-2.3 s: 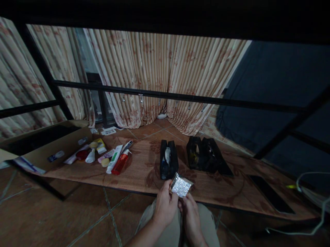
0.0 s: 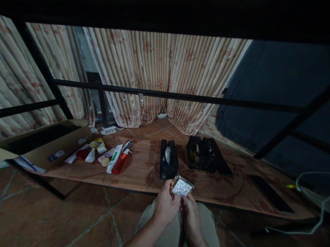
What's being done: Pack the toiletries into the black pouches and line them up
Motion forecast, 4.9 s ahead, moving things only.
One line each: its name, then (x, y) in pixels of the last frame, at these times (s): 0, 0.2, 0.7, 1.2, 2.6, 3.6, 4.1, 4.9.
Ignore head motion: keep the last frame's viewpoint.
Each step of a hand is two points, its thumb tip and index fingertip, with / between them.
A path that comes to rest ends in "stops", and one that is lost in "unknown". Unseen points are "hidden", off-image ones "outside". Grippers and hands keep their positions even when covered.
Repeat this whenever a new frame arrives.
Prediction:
left hand: (177, 194)/(178, 185) (178, 195)/(178, 185) (180, 194)/(178, 184) (175, 187)/(173, 184) unknown
right hand: (183, 196)/(179, 189) (183, 196)/(179, 190) (184, 195)/(179, 191) (185, 194)/(178, 195) (184, 188)/(176, 188) (180, 169)/(179, 164) (177, 177)/(175, 174) (167, 175)/(167, 181)

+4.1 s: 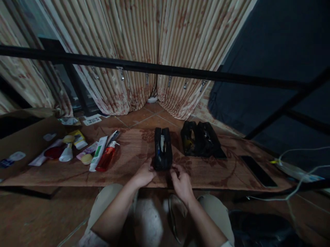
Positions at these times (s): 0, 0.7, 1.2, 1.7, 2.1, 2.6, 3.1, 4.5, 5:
left hand: (157, 173)/(158, 160) (155, 170)/(154, 171) unknown
right hand: (172, 169)/(170, 165) (161, 169)/(161, 175) (166, 159)/(165, 162) (171, 156)/(167, 162) (176, 163)/(175, 161) (166, 171)/(164, 163) (167, 172)/(163, 168) (166, 173)/(165, 169) (167, 172)/(167, 169)

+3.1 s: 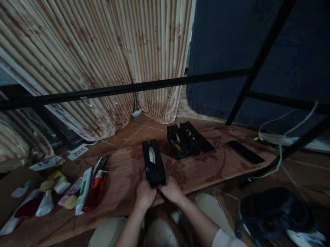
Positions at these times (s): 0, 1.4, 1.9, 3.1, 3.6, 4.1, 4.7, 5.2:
glittery silver compact mirror: hidden hidden hidden hidden (154, 165) (148, 176) (148, 176) (147, 179)
black mesh pouch: (154, 163) (153, 163) (153, 163) (152, 162) (149, 162) (148, 169) stops
right hand: (161, 186)/(156, 183) (161, 187)/(160, 182) (162, 185)/(162, 182) (152, 198)/(146, 188) (162, 183)/(158, 175) (165, 172)/(170, 164) (160, 175)/(167, 164) unknown

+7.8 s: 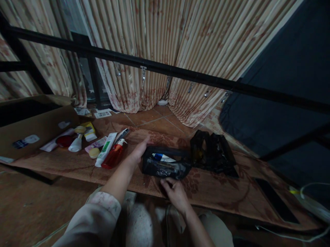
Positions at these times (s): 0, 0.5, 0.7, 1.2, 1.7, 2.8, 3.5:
black mesh pouch: (167, 163) (166, 162) (166, 162) (173, 155) (174, 153) (185, 145) (188, 145)
left hand: (152, 137)/(155, 144) (157, 175)/(155, 175) (153, 184)/(155, 179) (167, 177)/(167, 173) (166, 173)/(166, 170) (177, 162)/(177, 164) (178, 164)/(178, 165)
right hand: (164, 179)/(162, 185) (173, 173)/(171, 166) (172, 185)/(168, 173) (176, 177)/(177, 170) (178, 176)/(177, 172) (181, 173)/(183, 164) (182, 172)/(180, 168)

